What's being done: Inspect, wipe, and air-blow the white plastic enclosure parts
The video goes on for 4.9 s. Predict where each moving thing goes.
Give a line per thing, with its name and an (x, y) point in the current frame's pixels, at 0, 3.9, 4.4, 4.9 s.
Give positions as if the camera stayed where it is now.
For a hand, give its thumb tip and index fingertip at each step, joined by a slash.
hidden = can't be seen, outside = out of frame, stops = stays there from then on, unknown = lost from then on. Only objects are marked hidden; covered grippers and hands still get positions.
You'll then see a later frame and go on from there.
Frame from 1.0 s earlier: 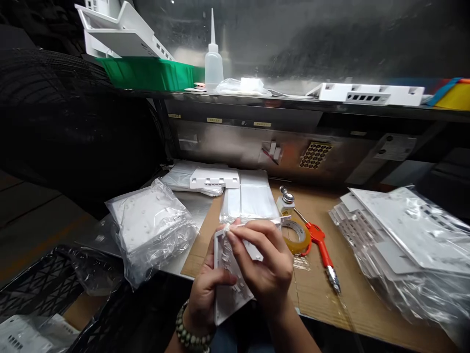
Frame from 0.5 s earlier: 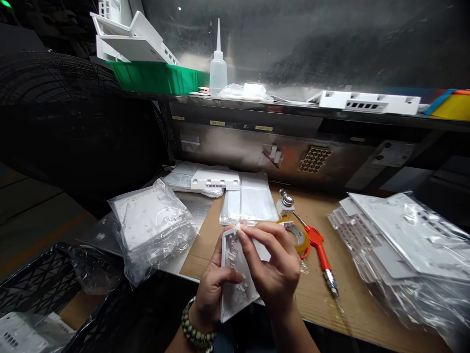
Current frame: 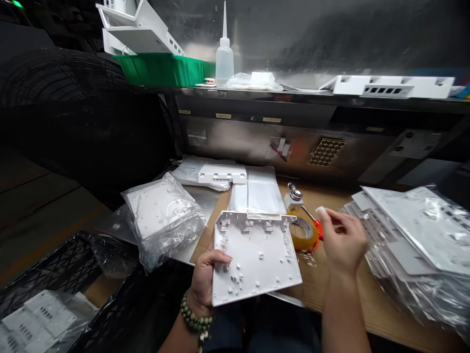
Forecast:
white plastic enclosure cover: (256, 257) hidden (285, 271) (339, 264)
orange air blow gun: (318, 227) hidden (354, 236) (354, 236)

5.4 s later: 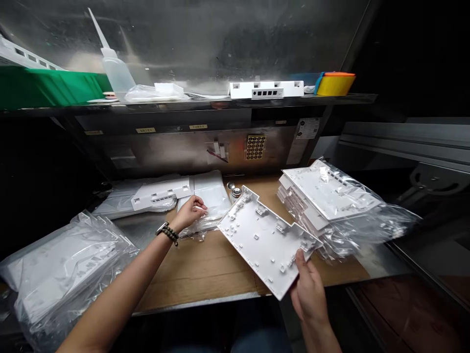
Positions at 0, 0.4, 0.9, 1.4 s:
white plastic enclosure cover: (266, 240) (262, 240) (199, 269) (239, 242)
left hand: (209, 207)/(207, 205) (211, 210)/(210, 207) (219, 223)/(218, 219) (215, 216)/(217, 207)
right hand: (298, 249)/(291, 239) (289, 248)/(284, 238) (243, 236)/(234, 236) (273, 242)/(266, 236)

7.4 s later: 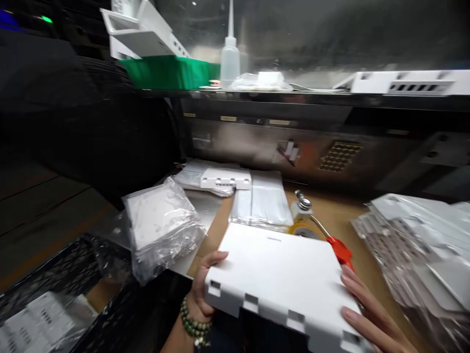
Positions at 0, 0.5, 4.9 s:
white plastic enclosure cover: (279, 279) (260, 279) (233, 244)
left hand: (229, 254)/(256, 248) (194, 283)/(219, 258) (196, 236)/(204, 227)
right hand: (360, 342)/(341, 314) (367, 293)/(361, 278) (308, 202)/(304, 203)

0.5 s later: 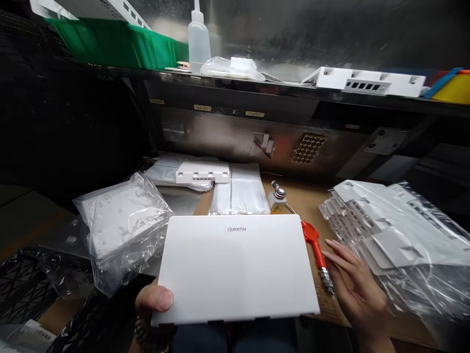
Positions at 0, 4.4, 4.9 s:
white plastic enclosure cover: (236, 268) (211, 238) (211, 239)
left hand: (165, 285)/(194, 254) (170, 235)/(179, 224) (171, 232)/(183, 223)
right hand: (327, 264)/(323, 252) (282, 190)/(278, 191) (284, 191)/(278, 192)

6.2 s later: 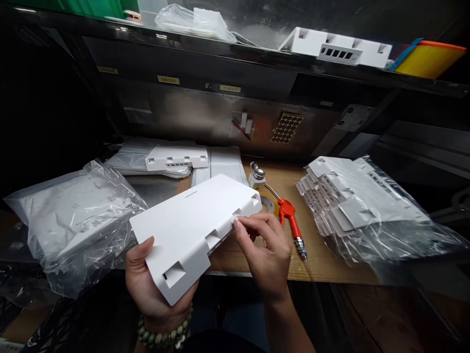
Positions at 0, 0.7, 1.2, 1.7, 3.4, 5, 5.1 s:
white plastic enclosure cover: (195, 227) (207, 228) (206, 227) (200, 226) (205, 231) (226, 250) (233, 244)
small white wipe: (236, 222) (240, 219) (211, 239) (210, 241) (284, 220) (306, 229) (310, 228)
left hand: (155, 238)/(160, 210) (165, 229)/(173, 208) (167, 227)/(177, 206) (169, 230)/(176, 206) (154, 226)/(171, 206) (124, 252)/(173, 238) (176, 244)/(189, 227)
right hand: (239, 225)/(234, 221) (244, 226)/(241, 222) (216, 245)/(211, 242) (213, 248)/(207, 247) (286, 225)/(285, 220) (309, 230)/(298, 226) (313, 230)/(303, 226)

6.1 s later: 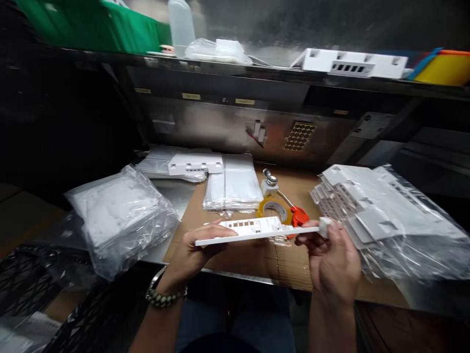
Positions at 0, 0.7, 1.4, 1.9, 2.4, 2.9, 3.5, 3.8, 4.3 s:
white plastic enclosure cover: (253, 232) (232, 215) (229, 217) (208, 226) (208, 232) (225, 251) (236, 248) (235, 251) (240, 239)
small white wipe: (324, 227) (291, 239) (216, 258) (284, 233) (301, 229) (298, 211) (294, 212) (238, 211) (276, 197)
left hand: (228, 242)/(235, 238) (209, 206)/(225, 199) (210, 208)/(222, 197) (175, 218)/(182, 202) (182, 232)/(187, 212) (186, 254)/(191, 225) (212, 247)/(211, 220) (244, 240)/(229, 209) (228, 233)/(213, 211)
right hand: (330, 222)/(320, 222) (292, 243)/(292, 238) (224, 261)/(219, 260) (288, 235)/(283, 234) (305, 230)/(300, 228) (306, 213)/(301, 209) (298, 214)/(298, 212) (250, 217)/(246, 209) (282, 203)/(282, 198)

